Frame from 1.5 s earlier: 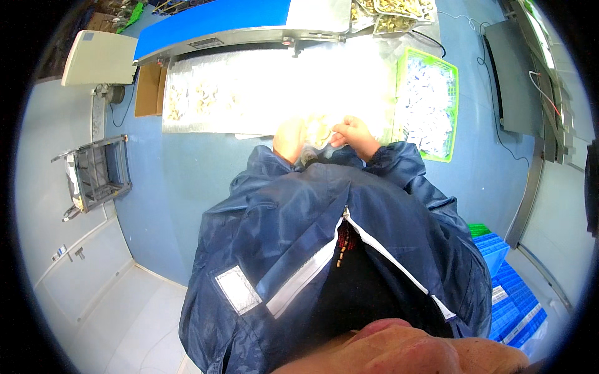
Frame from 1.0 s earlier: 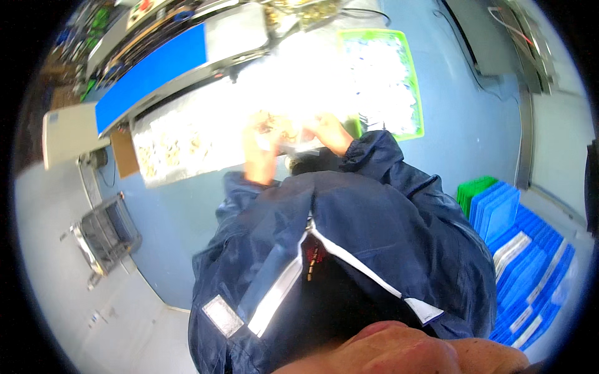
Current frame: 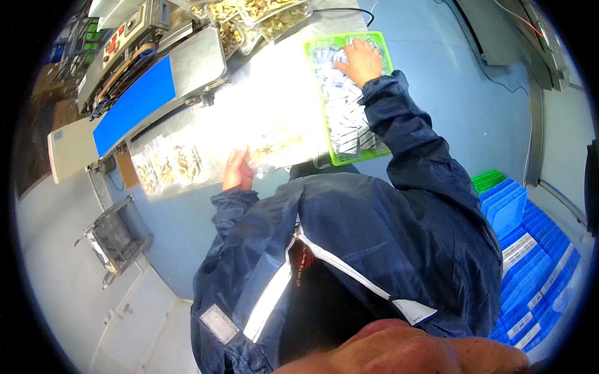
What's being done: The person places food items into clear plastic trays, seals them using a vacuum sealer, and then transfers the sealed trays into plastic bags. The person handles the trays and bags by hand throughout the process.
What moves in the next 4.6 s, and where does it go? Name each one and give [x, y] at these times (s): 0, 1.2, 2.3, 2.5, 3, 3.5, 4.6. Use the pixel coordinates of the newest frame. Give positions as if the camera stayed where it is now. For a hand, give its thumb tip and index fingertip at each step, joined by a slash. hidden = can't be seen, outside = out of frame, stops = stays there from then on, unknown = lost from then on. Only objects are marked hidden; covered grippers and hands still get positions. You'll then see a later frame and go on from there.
clear tray of dried slices: [278, 145] [243, 171] [226, 157] [219, 157] [216, 163] stops
clear plastic bag: [281, 150] [248, 174] [228, 156] [221, 156] [215, 159] stops
clear plastic bag: hidden hidden [280, 115] [281, 116] [265, 135] stops
left hand: [242, 148]/[245, 138] [214, 187]/[221, 174] [221, 178]/[227, 167] [220, 177]/[225, 171] [242, 144]/[244, 138] [238, 143]/[237, 136] [242, 149]/[239, 153]
right hand: [344, 58]/[349, 51] [345, 57]/[351, 55] [283, 72]/[297, 62] [283, 67]/[296, 61] [256, 129]/[267, 124] [262, 90]/[264, 87] [303, 141]/[301, 142]

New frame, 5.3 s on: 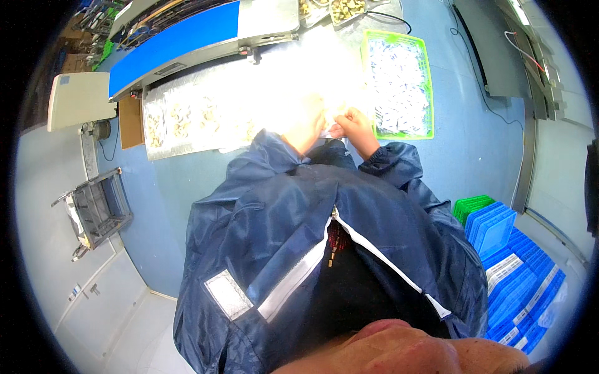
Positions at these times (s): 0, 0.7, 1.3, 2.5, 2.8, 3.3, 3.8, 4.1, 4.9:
clear tray of dried slices: [323, 110] [309, 114] [315, 113] [272, 133] [167, 127] [163, 121] stops
clear plastic bag: [320, 108] [312, 117] [318, 118] [282, 136] [171, 126] [163, 117] stops
clear plastic bag: hidden hidden hidden hidden [319, 90] [327, 86] [327, 65] [343, 62] [328, 95]
small white and blue sachet: hidden hidden [383, 57] [308, 107] hidden hidden hidden hidden hidden
left hand: [322, 113]/[322, 109] [297, 98]/[298, 94] [293, 99]/[296, 98] [239, 139]/[248, 127] [167, 140]/[171, 134] [163, 137]/[157, 137] [329, 75]/[319, 60] [347, 55]/[346, 57] [296, 90]/[294, 85]
right hand: [337, 115]/[334, 117] [387, 86]/[390, 87] [382, 56]/[385, 55] [311, 88]/[306, 89] [327, 57]/[342, 47] [347, 49]/[352, 51] [339, 51]/[347, 57] [354, 60]/[365, 64] [371, 2]/outside

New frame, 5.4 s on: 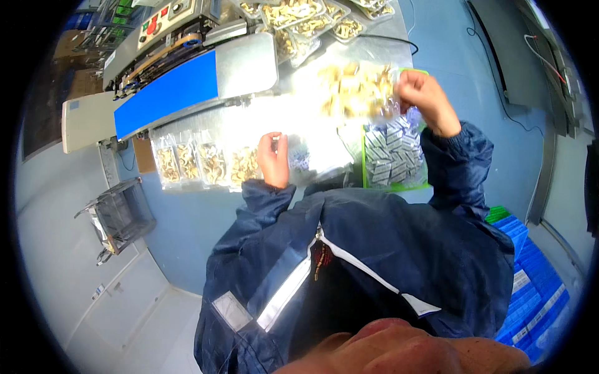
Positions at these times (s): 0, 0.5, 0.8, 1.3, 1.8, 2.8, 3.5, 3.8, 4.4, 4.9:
clear tray of dried slices: [356, 91] [331, 161] [332, 164] [323, 158] [314, 184] [307, 162] [274, 173] [222, 164] [185, 160] [185, 160]
clear plastic bag: [314, 150] [314, 155] [314, 148] [322, 150] [319, 187] [313, 166] [285, 179] [226, 164] [185, 155] [185, 155]
clear plastic bag: hidden hidden hidden hidden hidden hidden hidden [306, 132] [315, 121] [312, 146]
small white and blue sachet: hidden hidden hidden hidden hidden [397, 104] [277, 159] hidden hidden hidden
left hand: [283, 138]/[280, 136] [292, 155]/[288, 149] [304, 172]/[300, 164] [322, 189]/[322, 188] [286, 162]/[288, 147] [277, 159]/[280, 153] [238, 190]/[249, 174] [204, 180]/[210, 168] [206, 164]/[197, 162] [301, 135]/[303, 139]
right hand: [393, 89]/[397, 95] [367, 172]/[362, 173] [349, 184]/[348, 186] [335, 168]/[334, 168] [359, 187]/[354, 186] [393, 106]/[399, 103] [278, 170]/[275, 161] [306, 94]/[319, 87] [329, 99]/[336, 100] [313, 131]/[320, 133]

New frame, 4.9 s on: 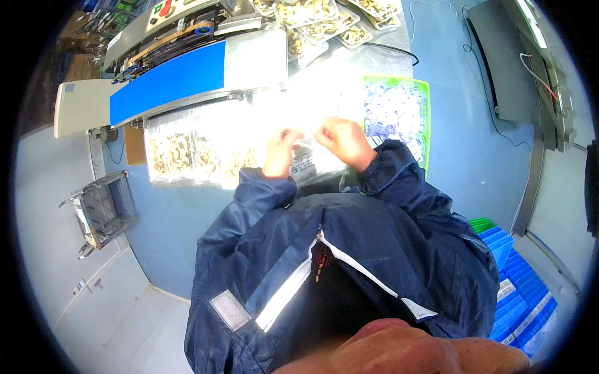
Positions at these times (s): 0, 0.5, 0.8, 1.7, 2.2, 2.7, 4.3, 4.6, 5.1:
clear tray of dried slices: [299, 44] [299, 44] [297, 43] [320, 132] [319, 190] [314, 178] [303, 166] [288, 170] [267, 180]
clear plastic bag: [316, 145] [309, 153] [298, 155] [304, 164] [306, 166] [313, 161] [305, 168] [292, 173] [274, 182]
small white and blue sachet: hidden hidden hidden hidden hidden hidden hidden [422, 106] [404, 111]
left hand: [306, 133]/[307, 138] [274, 163]/[275, 160] [262, 169]/[260, 163] [266, 164]/[263, 160] [292, 181]/[290, 174] [308, 185]/[308, 179] [273, 157]/[274, 148] [262, 163]/[265, 154] [238, 177]/[244, 166]
right hand: [319, 130]/[326, 132] [317, 96]/[315, 98] [297, 56]/[299, 63] [363, 139]/[362, 142] [343, 193]/[341, 192] [334, 182]/[332, 179] [404, 107]/[408, 105] [418, 110]/[419, 100] [407, 111]/[411, 106]

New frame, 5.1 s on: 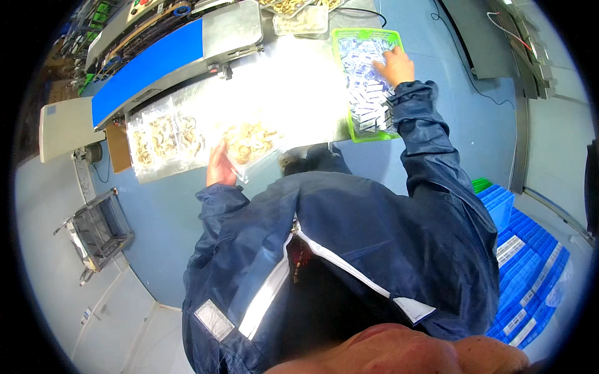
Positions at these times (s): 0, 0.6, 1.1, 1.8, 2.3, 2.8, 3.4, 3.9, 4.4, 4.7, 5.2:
clear tray of dried slices: [253, 142] [253, 140] [273, 143] [217, 128] [202, 124] [195, 124] stops
clear plastic bag: [260, 145] [263, 142] [279, 144] [219, 127] [202, 121] [194, 119] stops
clear tray of dried slices: [300, 22] [300, 22] [300, 22] [300, 22] [300, 22] [300, 22] [299, 24] [301, 26] [311, 47] [313, 46] [291, 149]
clear plastic bag: hidden hidden hidden [297, 100] [296, 99] [283, 119] [288, 118] [282, 120] [279, 123] [270, 125] [266, 133]
small white and blue sachet: [380, 62] [331, 93] hidden hidden hidden hidden hidden hidden hidden hidden hidden
left hand: [223, 143]/[229, 133] [223, 144]/[230, 132] [240, 149]/[247, 139] [205, 152]/[207, 141] [194, 149]/[193, 153] [257, 115]/[258, 114] [254, 140]/[254, 133] [243, 132]/[241, 129] [245, 132]/[243, 124] [239, 138]/[236, 131] [257, 147]/[251, 139]
right hand: [382, 60]/[386, 56] [335, 84]/[335, 85] [290, 112]/[286, 106] [299, 59]/[308, 55] [309, 77]/[316, 83] [288, 110]/[290, 118] [322, 27]/[312, 13] [333, 21]/[327, 8] [348, 46]/[329, 28] [358, 54]/[349, 45] [325, 145]/[319, 146]

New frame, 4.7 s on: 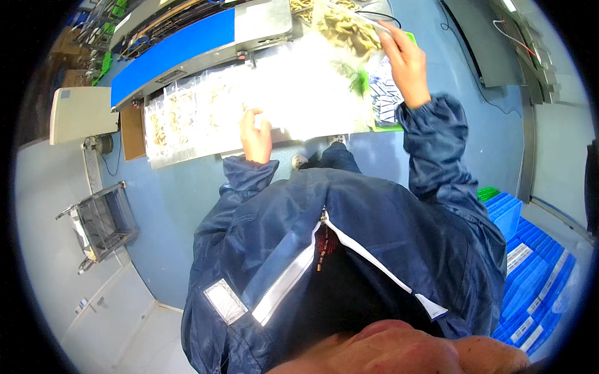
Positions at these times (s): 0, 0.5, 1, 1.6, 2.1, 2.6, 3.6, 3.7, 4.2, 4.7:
clear tray of dried slices: [348, 30] [316, 132] [316, 130] [332, 107] [346, 99] [324, 107] [306, 117] [306, 120] [271, 130] [263, 116]
clear plastic bag: [298, 108] [292, 116] [301, 116] [327, 103] [342, 112] [324, 112] [312, 122] [313, 120] [278, 129] [267, 114]
small white and blue sachet: hidden hidden hidden hidden hidden [396, 84] [344, 79] [332, 88] hidden hidden
left hand: [266, 118]/[263, 111] [283, 128]/[277, 121] [296, 133]/[292, 124] [341, 123]/[342, 116] [310, 93]/[292, 76] [298, 106]/[295, 99] [280, 124]/[281, 117] [279, 129]/[281, 120] [262, 146]/[264, 135] [258, 134]/[259, 133]
right hand: [386, 41]/[378, 33] [349, 132]/[342, 134] [344, 125]/[346, 120] [345, 116]/[343, 111] [369, 107]/[365, 109] [390, 90]/[397, 81] [351, 82]/[342, 73] [337, 90]/[328, 79] [325, 62]/[327, 60] [318, 69]/[325, 41]

